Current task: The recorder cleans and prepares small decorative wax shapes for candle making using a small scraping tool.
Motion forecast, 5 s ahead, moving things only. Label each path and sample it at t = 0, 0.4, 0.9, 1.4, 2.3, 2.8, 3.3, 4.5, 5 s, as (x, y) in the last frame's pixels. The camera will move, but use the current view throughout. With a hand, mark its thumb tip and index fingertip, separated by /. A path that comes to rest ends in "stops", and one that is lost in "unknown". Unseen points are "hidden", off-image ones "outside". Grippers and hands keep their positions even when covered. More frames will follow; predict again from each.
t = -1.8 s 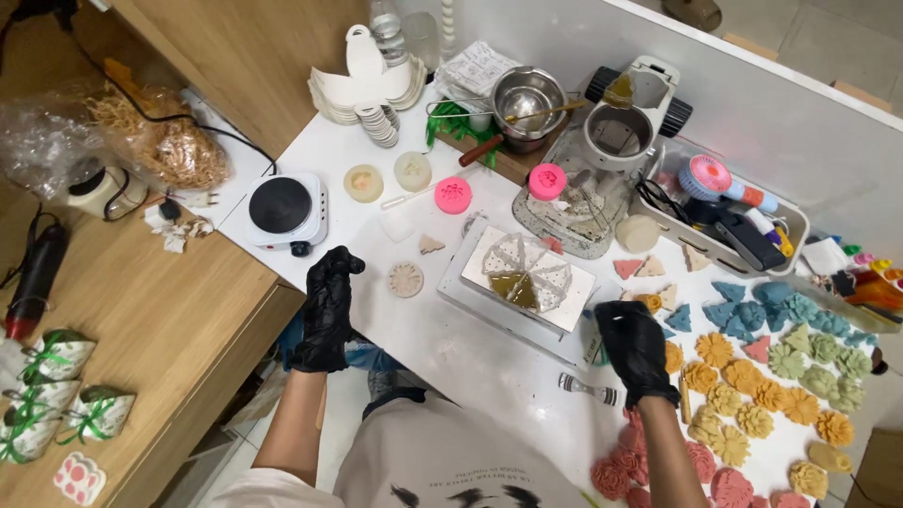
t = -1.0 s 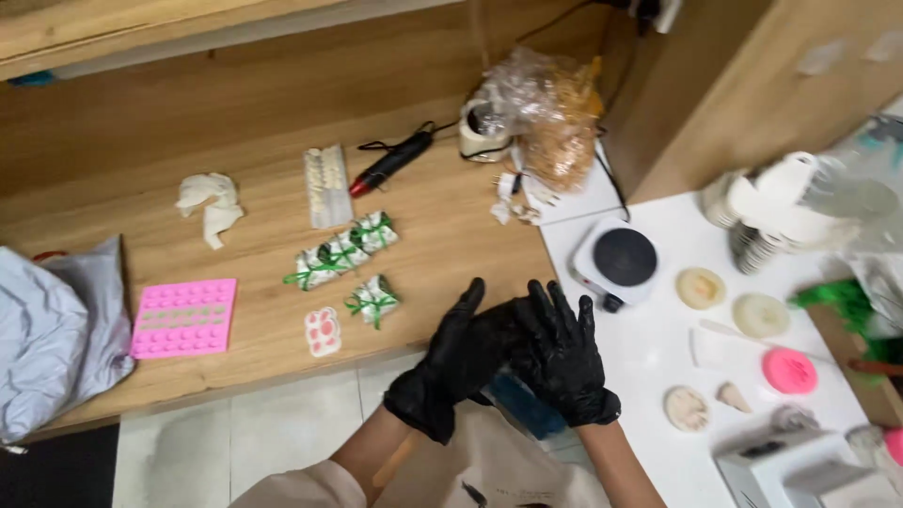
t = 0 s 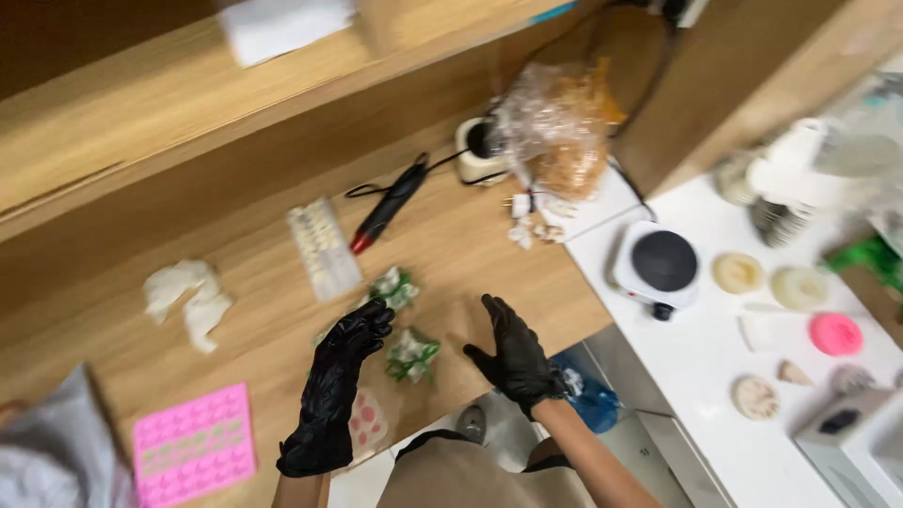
small clear plastic bag with printed label: outside outside outside outside (869, 482) (828, 461) (798, 468) (818, 466) (837, 472)
left hand: (356, 329)/(373, 308) (594, 249)/(608, 237) (643, 282)/(646, 273) (677, 301)/(683, 293) (835, 442)/(851, 435) (804, 421)/(812, 412) (779, 444)/(800, 445) (823, 442)/(826, 435) (845, 468)/(872, 469)
right hand: (472, 350)/(491, 294) outside outside outside outside outside outside outside (833, 506)/(852, 497)

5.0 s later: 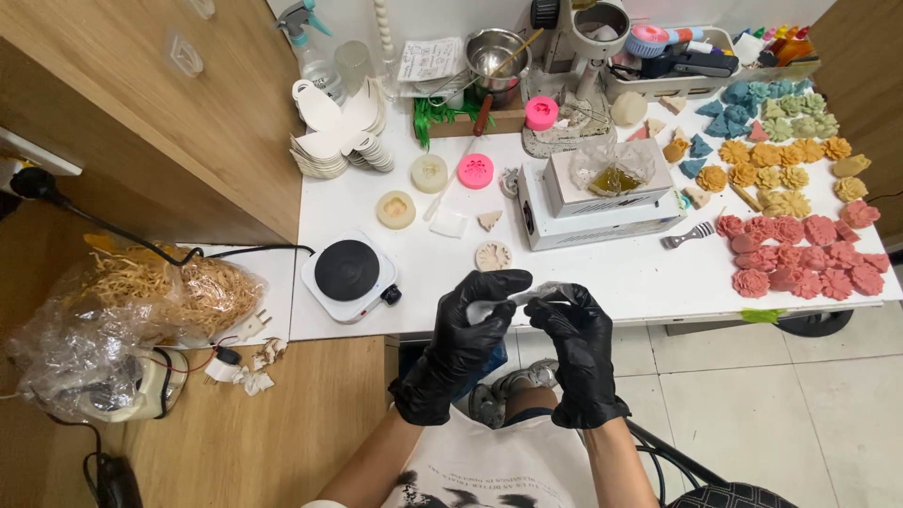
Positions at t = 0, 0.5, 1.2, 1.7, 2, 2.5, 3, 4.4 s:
small clear plastic bag with printed label: (516, 299) (512, 303) (512, 298) (508, 305) (503, 291) (546, 300) (676, 327) (769, 206)
left hand: (506, 306)/(511, 291) (504, 357)/(510, 341) (510, 351)/(527, 323) (489, 322)/(468, 269) (481, 288)/(489, 278) (517, 291)/(526, 288) (663, 361)/(713, 265) (782, 237)/(746, 166)
right hand: (542, 310)/(541, 291) (545, 304)/(542, 298) (541, 302)/(537, 292) (541, 312)/(556, 265) (532, 305)/(548, 295) (589, 313)/(567, 287) (713, 321)/(681, 300) (802, 174)/(808, 161)

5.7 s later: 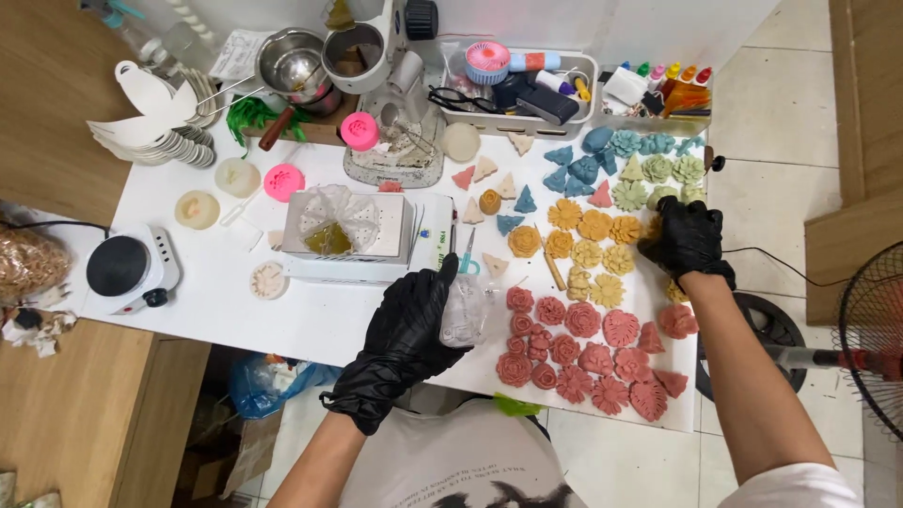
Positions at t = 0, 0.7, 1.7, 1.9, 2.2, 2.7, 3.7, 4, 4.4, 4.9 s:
small clear plastic bag with printed label: (464, 310) (481, 307) (515, 287) (522, 301) (510, 307) (495, 341) (509, 326) (517, 339) (522, 324) (530, 346)
pink and pale green triangular wax piece: (601, 196) (612, 191) (559, 286) (561, 291) (492, 310) (474, 338) (503, 349) (506, 359) (517, 363) (532, 369)
left hand: (467, 344)/(451, 255) (484, 341)/(465, 247) (508, 323)/(502, 228) (501, 333)/(501, 235) (492, 346)/(490, 243) (468, 400)/(464, 267) (469, 323)/(485, 308) (482, 333)/(498, 263) (494, 315)/(490, 310) (500, 376)/(537, 300)
right hand: (643, 248)/(660, 212) (610, 204)/(617, 182) (583, 294)/(563, 275) (576, 310)/(572, 289) (530, 312)/(522, 290) (522, 351)/(522, 327) (551, 352)/(556, 340) (541, 358)/(574, 321) (560, 347)/(561, 326) (588, 332)/(581, 312)

